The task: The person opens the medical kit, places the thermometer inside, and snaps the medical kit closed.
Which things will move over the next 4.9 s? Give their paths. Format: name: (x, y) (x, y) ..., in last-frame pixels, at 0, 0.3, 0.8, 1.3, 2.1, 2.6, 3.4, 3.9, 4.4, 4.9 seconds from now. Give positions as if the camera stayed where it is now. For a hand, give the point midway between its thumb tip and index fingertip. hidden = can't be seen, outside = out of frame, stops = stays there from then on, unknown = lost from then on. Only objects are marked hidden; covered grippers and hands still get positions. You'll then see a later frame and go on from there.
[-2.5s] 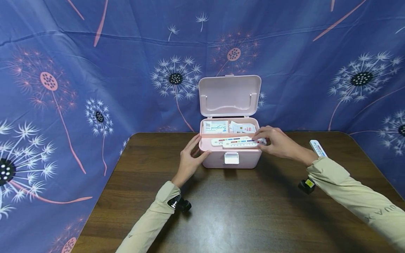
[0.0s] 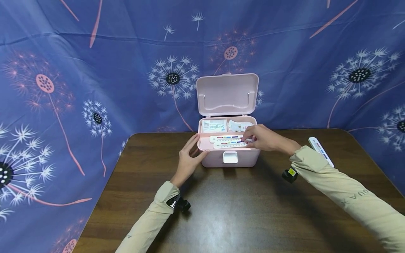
right hand: (249, 145) (249, 145) (248, 146) (246, 146) (247, 146) (246, 147) (246, 145) (251, 139) (258, 137) (262, 138)

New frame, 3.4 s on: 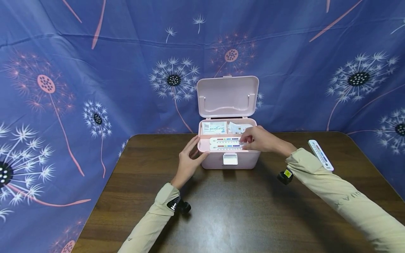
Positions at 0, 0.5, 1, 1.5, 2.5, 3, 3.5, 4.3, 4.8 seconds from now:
right hand: (246, 146) (251, 140) (258, 139) (262, 140) (270, 141) (274, 142) (276, 144) (282, 146) (285, 148)

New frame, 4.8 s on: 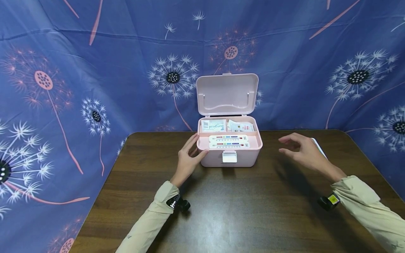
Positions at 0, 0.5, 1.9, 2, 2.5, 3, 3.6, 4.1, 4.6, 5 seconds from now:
right hand: (285, 146) (289, 147) (301, 151) (302, 151) (308, 153) (313, 154) (318, 154) (321, 155) (326, 156) (328, 157)

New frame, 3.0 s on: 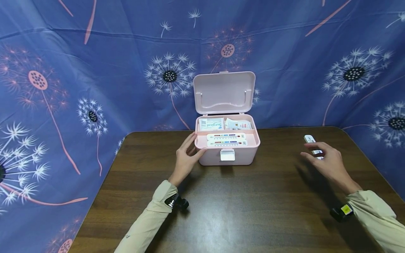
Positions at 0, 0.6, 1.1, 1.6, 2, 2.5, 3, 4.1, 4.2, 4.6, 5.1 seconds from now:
right hand: (310, 151) (315, 151) (318, 152) (323, 153) (325, 154) (326, 157) (330, 159) stops

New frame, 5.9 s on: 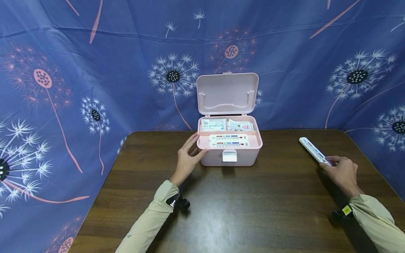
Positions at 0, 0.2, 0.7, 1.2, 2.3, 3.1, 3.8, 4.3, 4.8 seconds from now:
white thermometer in clear case: (316, 153) (315, 152) (309, 150) (304, 148) (299, 146) (295, 144) (292, 143) (290, 142) (288, 141)
right hand: (330, 162) (330, 162) (326, 159) (321, 158) (318, 156) (314, 154) (311, 152) stops

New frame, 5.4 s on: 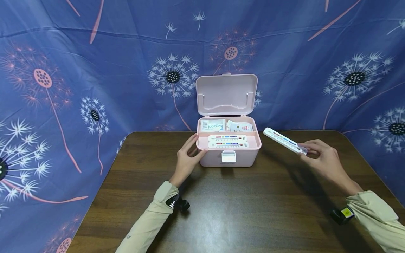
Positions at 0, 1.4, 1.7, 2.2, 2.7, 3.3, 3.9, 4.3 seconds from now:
white thermometer in clear case: (285, 141) (278, 140) (276, 141) (273, 141) (269, 141) (264, 139) (258, 140) (255, 140)
right hand: (306, 151) (300, 149) (297, 150) (294, 149) (291, 149) (286, 146) (278, 145) (277, 145)

